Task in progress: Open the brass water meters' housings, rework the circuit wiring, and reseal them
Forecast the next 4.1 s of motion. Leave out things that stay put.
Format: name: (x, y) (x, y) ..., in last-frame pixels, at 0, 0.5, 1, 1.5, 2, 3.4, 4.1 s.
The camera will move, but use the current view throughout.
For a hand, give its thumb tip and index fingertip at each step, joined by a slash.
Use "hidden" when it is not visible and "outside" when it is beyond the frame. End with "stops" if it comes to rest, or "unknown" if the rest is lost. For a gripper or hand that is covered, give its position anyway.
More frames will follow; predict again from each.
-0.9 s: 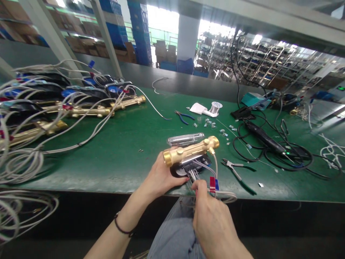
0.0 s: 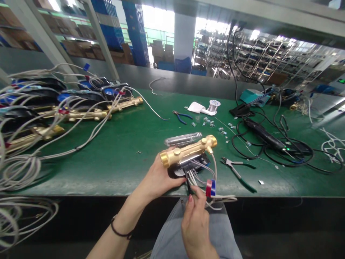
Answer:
brass water meter with black housing: (188, 158) (186, 157) (186, 158) (187, 157) (187, 157) (196, 152) (197, 152)
black tweezers: (189, 186) (189, 186) (190, 181) (193, 179) (198, 171) (206, 172) (206, 169)
left hand: (182, 178)/(182, 153) (181, 167)/(180, 150) (182, 168)/(177, 150) (183, 169)/(178, 150) (184, 168)/(178, 148) (188, 164)/(196, 164) (192, 167)/(197, 165)
right hand: (193, 199)/(192, 187) (190, 199)/(190, 187) (194, 198)/(192, 179) (204, 192)/(194, 178) (207, 177)/(198, 175) (209, 184)/(199, 175) (209, 182)/(198, 173)

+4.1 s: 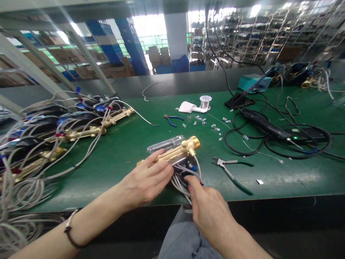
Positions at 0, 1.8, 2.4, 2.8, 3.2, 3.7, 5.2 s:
brass water meter with black housing: (179, 158) (171, 165) (171, 165) (175, 165) (169, 164) (160, 168) (176, 160)
black tweezers: (184, 177) (245, 154) (259, 146) (269, 157) stops
short white cable piece: hidden hidden hidden (176, 189) (181, 190) (168, 182) (168, 182)
left hand: (168, 177)/(176, 173) (125, 152)/(121, 148) (148, 190)/(145, 179) (167, 203)/(173, 195) (148, 179)/(147, 171) (128, 187)/(125, 180) (154, 169)/(161, 165)
right hand: (193, 189)/(184, 180) (261, 167)/(257, 162) (269, 151)/(274, 155) (193, 203)/(191, 208) (193, 195)/(194, 202) (170, 169)/(159, 159) (194, 163)/(191, 160)

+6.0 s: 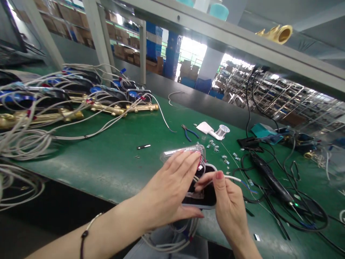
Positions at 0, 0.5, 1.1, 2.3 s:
brass water meter with black housing: (198, 186) (207, 185) (208, 182) (210, 180)
short white cable piece: (226, 177) (243, 188) (237, 181) (243, 193)
left hand: (201, 218)/(204, 161) (211, 211)/(210, 162) (210, 204)/(207, 158) (218, 203)/(221, 166)
right hand: (215, 173)/(198, 186) (229, 188)/(219, 215) (229, 191)/(221, 214) (234, 196)/(222, 214)

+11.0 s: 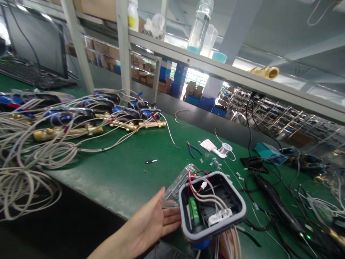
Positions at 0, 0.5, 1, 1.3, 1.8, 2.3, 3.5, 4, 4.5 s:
brass water meter with black housing: hidden hidden (218, 204) (218, 204) (221, 212) (204, 200) (205, 206) (205, 211) (204, 209)
clear lid with circuit board: (178, 187) (198, 158) (214, 165) (217, 169) (233, 162) (240, 183) (229, 233) stops
left hand: (168, 188)/(177, 199) (182, 158)/(182, 154) (199, 161)/(194, 155) (208, 163)/(202, 156) (209, 202)/(206, 203) (198, 187)/(198, 191) (207, 216)/(209, 202) (208, 222)/(212, 207) (211, 220)/(215, 207)

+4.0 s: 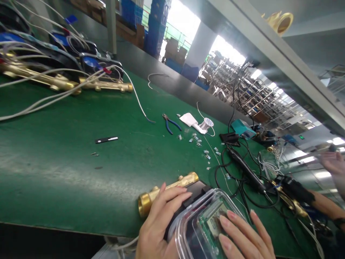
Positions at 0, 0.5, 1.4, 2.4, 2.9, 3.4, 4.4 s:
brass water meter with black housing: (181, 201) (180, 201) (206, 189) (194, 188) (191, 190) (190, 175) (173, 174)
clear lid with circuit board: (208, 229) (208, 229) (193, 150) (193, 154) (189, 160) (190, 148) (175, 153)
left hand: (183, 214)/(190, 198) (187, 214)/(194, 199) (185, 177)/(180, 139) (169, 197)/(190, 153) (173, 192)/(192, 169) (174, 177)/(186, 148) (159, 161)/(162, 140)

